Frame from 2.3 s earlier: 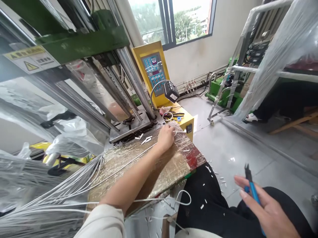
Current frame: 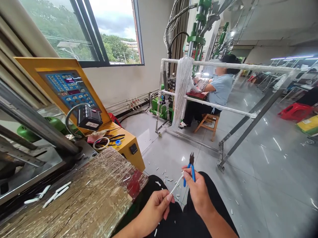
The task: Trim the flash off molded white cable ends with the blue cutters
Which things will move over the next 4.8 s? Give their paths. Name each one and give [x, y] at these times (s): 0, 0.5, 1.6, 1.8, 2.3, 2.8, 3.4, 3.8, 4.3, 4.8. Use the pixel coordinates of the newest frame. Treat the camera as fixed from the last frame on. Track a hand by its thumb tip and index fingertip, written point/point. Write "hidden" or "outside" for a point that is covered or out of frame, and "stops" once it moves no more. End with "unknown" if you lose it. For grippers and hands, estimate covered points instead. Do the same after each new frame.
blue-handled cutters: [191, 169] [179, 174] [174, 185] [173, 185] [176, 184] [174, 186] [175, 190] [176, 186] [178, 187] [178, 196]
white cable with molded end: [175, 186] [156, 214] [143, 219] [143, 219] [150, 220] [148, 219] [149, 221] [148, 216] [148, 211] [163, 187]
left hand: [173, 192]/[174, 203] [165, 182]/[167, 192] [161, 182]/[162, 195] [161, 182]/[162, 196] [163, 181]/[166, 191] [162, 181]/[164, 193] [163, 180]/[165, 190] [163, 180]/[164, 193] [165, 182]/[167, 188] [169, 190]/[166, 193]
right hand: [184, 171]/[181, 173] [176, 185]/[174, 190] [173, 192]/[179, 195] [172, 191]/[178, 196] [174, 191]/[180, 197] [173, 193]/[180, 198] [173, 193]/[182, 203] [176, 193]/[180, 194] [177, 192]/[184, 198] [178, 199]/[186, 214]

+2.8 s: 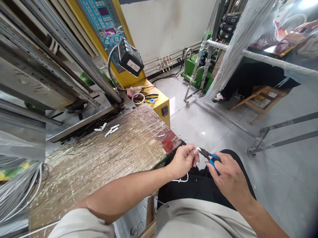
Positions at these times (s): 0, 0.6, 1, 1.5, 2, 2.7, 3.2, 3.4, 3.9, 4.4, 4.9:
blue-handled cutters: [210, 158] [210, 162] [213, 159] [216, 160] [215, 168] [214, 171] [209, 161] [208, 160] [206, 159] [209, 162] [213, 167]
white cable with molded end: [187, 178] [189, 181] [188, 177] [188, 173] [203, 157] [200, 150] [196, 147] [194, 143] [189, 141] [191, 141] [200, 153]
left hand: [200, 149]/[199, 160] [202, 149]/[200, 157] [202, 149]/[200, 160] [204, 152]/[203, 157] [207, 160]/[201, 161] [202, 148]/[200, 161] [197, 145]/[196, 159] [197, 146]/[196, 158] [196, 148]/[196, 156] [197, 149]/[196, 157] [202, 150]/[198, 162]
right hand: [208, 163]/[215, 170] [208, 163]/[217, 175] [213, 165]/[216, 167] [214, 165]/[220, 172] [216, 172]/[221, 186] [215, 166]/[220, 186] [206, 165]/[212, 171] [205, 164]/[209, 167] [204, 162]/[206, 164] [206, 164]/[211, 172] [211, 168]/[218, 182]

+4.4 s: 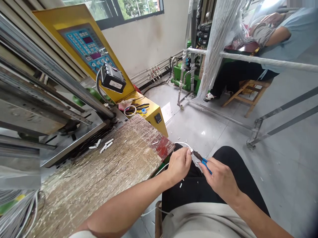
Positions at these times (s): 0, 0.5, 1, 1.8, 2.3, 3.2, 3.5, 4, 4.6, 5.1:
blue-handled cutters: [203, 161] [206, 165] [206, 164] [210, 161] [212, 163] [204, 168] [208, 175] [211, 164] [211, 168] [213, 177]
white cable with molded end: [183, 143] [192, 154] [186, 145] [188, 149] [191, 152] [186, 179] [194, 178] [201, 181] [199, 185] [199, 188]
left hand: [189, 151]/[190, 159] [193, 151]/[192, 163] [191, 155]/[192, 163] [192, 158]/[193, 167] [193, 161]/[194, 169] [197, 153]/[187, 162] [197, 151]/[194, 162] [197, 152]/[197, 162] [195, 152]/[196, 161] [197, 155]/[197, 165]
right hand: [200, 164]/[206, 171] [204, 167]/[213, 180] [204, 169]/[208, 175] [209, 165]/[214, 168] [211, 166]/[219, 172] [203, 169]/[212, 183] [210, 168]/[214, 186] [212, 171]/[213, 176] [211, 174]/[216, 179] [212, 172]/[219, 193]

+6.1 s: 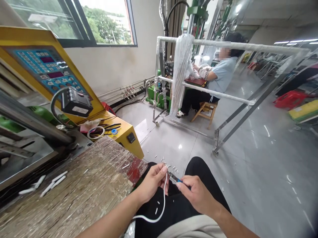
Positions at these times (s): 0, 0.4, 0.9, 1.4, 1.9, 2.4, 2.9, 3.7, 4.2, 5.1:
blue-handled cutters: [178, 180] [175, 177] [176, 177] [180, 171] [184, 164] [176, 164] [170, 178] [174, 172] [178, 170] [177, 171]
white cable with molded end: [164, 202] [169, 191] [158, 203] [125, 234] [147, 228] [151, 224] [147, 217] [146, 212] [146, 218] [167, 183]
left hand: [168, 167]/[167, 178] [168, 168]/[166, 177] [168, 165]/[165, 174] [141, 174]/[140, 190] [162, 165]/[163, 178] [160, 181]/[165, 178] [153, 175]/[155, 174] [153, 174]/[155, 171] [164, 177]/[162, 178] [168, 183]/[169, 196]
right hand: [178, 182]/[192, 192] [176, 181]/[177, 185] [176, 181]/[181, 190] unknown

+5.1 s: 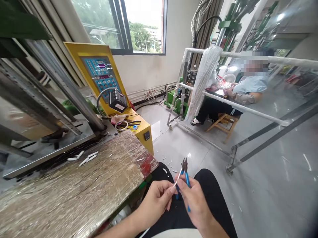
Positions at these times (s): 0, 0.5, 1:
blue-handled cutters: [186, 175] [196, 175] [181, 168]
white cable with molded end: [175, 184] [181, 188] [129, 223]
left hand: [176, 184]/[175, 197] [177, 196]/[180, 205] [167, 232]/[167, 217]
right hand: [180, 177]/[178, 177] [185, 179]/[185, 182] [175, 171]/[177, 166]

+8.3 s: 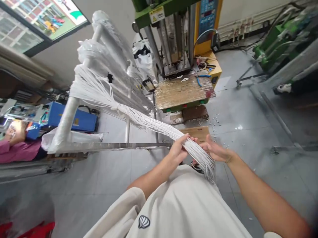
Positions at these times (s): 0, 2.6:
bundle of white cables: [142, 120] [130, 122]
left hand: [190, 136]/[190, 139] [172, 143]/[177, 141]
right hand: [206, 135]/[192, 154] [180, 128]/[178, 123]

